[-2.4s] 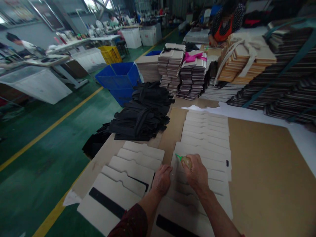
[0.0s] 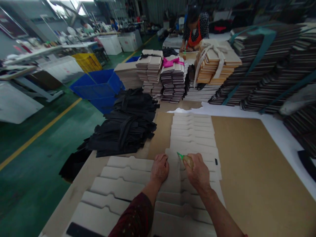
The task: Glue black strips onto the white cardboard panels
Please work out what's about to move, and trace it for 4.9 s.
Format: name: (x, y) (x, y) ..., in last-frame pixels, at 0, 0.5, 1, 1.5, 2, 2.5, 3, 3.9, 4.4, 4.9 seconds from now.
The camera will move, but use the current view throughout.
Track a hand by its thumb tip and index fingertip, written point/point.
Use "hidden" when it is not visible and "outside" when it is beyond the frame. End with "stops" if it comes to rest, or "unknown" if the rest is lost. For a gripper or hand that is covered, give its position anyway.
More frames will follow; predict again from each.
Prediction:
glue bottle with green nozzle: (187, 160) (195, 161) (205, 163) (204, 162) (210, 165) (224, 166) (223, 167) (225, 158) (212, 155) (210, 154)
right hand: (189, 160)/(189, 159) (196, 161)/(196, 159) (203, 162)/(204, 160) (206, 163)/(206, 160) (210, 165)/(211, 162) (222, 166)/(224, 165) (221, 167)/(223, 165) (223, 157)/(225, 156) (214, 156)/(215, 154) (207, 153)/(210, 152)

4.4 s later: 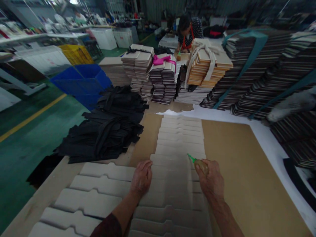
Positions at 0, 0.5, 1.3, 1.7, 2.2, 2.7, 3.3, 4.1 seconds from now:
glue bottle with green nozzle: (199, 165) (197, 163) (176, 157) (170, 156) (170, 156) (173, 149) (175, 149) (178, 149)
left hand: (149, 168)/(154, 163) (149, 168)/(154, 164) (150, 169)/(154, 164) (150, 169)/(155, 164) (150, 169)/(154, 164) (150, 169)/(154, 164) (148, 164)/(152, 163) (156, 152)/(158, 151)
right hand: (201, 166)/(203, 163) (194, 163)/(197, 160) (173, 157)/(176, 154) (168, 156)/(169, 153) (170, 158)/(172, 154) (171, 149)/(173, 146) (174, 150)/(176, 147) (179, 150)/(180, 148)

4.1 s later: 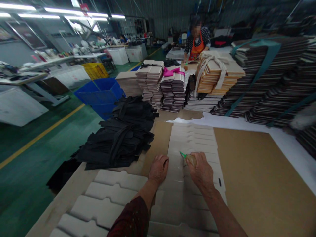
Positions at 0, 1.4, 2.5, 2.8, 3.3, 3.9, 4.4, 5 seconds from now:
glue bottle with green nozzle: (191, 159) (204, 161) (222, 164) (220, 164) (230, 167) (222, 166) (222, 155) (222, 154)
right hand: (191, 159)/(192, 157) (203, 160)/(205, 159) (220, 163)/(222, 162) (218, 163)/(221, 162) (226, 165)/(229, 164) (220, 165)/(223, 164) (219, 154)/(223, 152) (218, 153)/(221, 151)

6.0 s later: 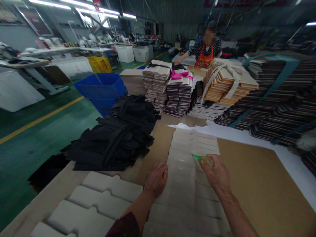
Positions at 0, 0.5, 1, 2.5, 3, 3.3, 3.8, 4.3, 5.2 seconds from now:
glue bottle with green nozzle: (205, 161) (191, 158) (181, 154) (187, 148) (195, 150) (193, 150) (194, 150) (206, 152) (208, 149)
left hand: (166, 169)/(169, 169) (166, 170)/(169, 169) (166, 170)/(169, 170) (165, 169)/(168, 168) (165, 152)/(165, 153) (167, 152)/(167, 154) stops
right hand: (202, 159)/(205, 157) (189, 157)/(191, 155) (180, 154)/(182, 152) (188, 149)/(189, 146) (194, 150)/(195, 149) (194, 150)/(195, 149) (195, 151)/(195, 149) (204, 152)/(206, 150) unknown

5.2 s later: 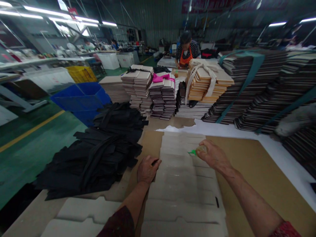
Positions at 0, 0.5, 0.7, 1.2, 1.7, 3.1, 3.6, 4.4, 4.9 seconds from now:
glue bottle with green nozzle: (197, 150) (198, 148) (202, 148) (215, 151) (222, 151) (208, 143) (201, 141) (190, 139) (179, 138)

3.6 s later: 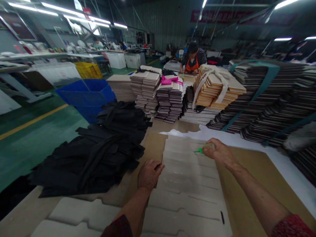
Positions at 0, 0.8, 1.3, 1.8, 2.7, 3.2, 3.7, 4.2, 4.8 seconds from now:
glue bottle with green nozzle: (207, 148) (196, 145) (184, 143) (176, 142) (178, 138) (173, 137) (182, 136) (187, 137) (200, 137)
left hand: (162, 166)/(161, 164) (163, 166)/(162, 165) (163, 167)/(164, 162) (163, 167)/(164, 163) (161, 157)/(166, 153) stops
right hand: (204, 148)/(205, 145) (195, 146)/(196, 143) (182, 144)/(183, 141) (175, 144)/(176, 140) (177, 139)/(178, 136) (174, 138)/(174, 135) (182, 136)/(182, 134) (188, 137)/(188, 134) (199, 139)/(198, 136)

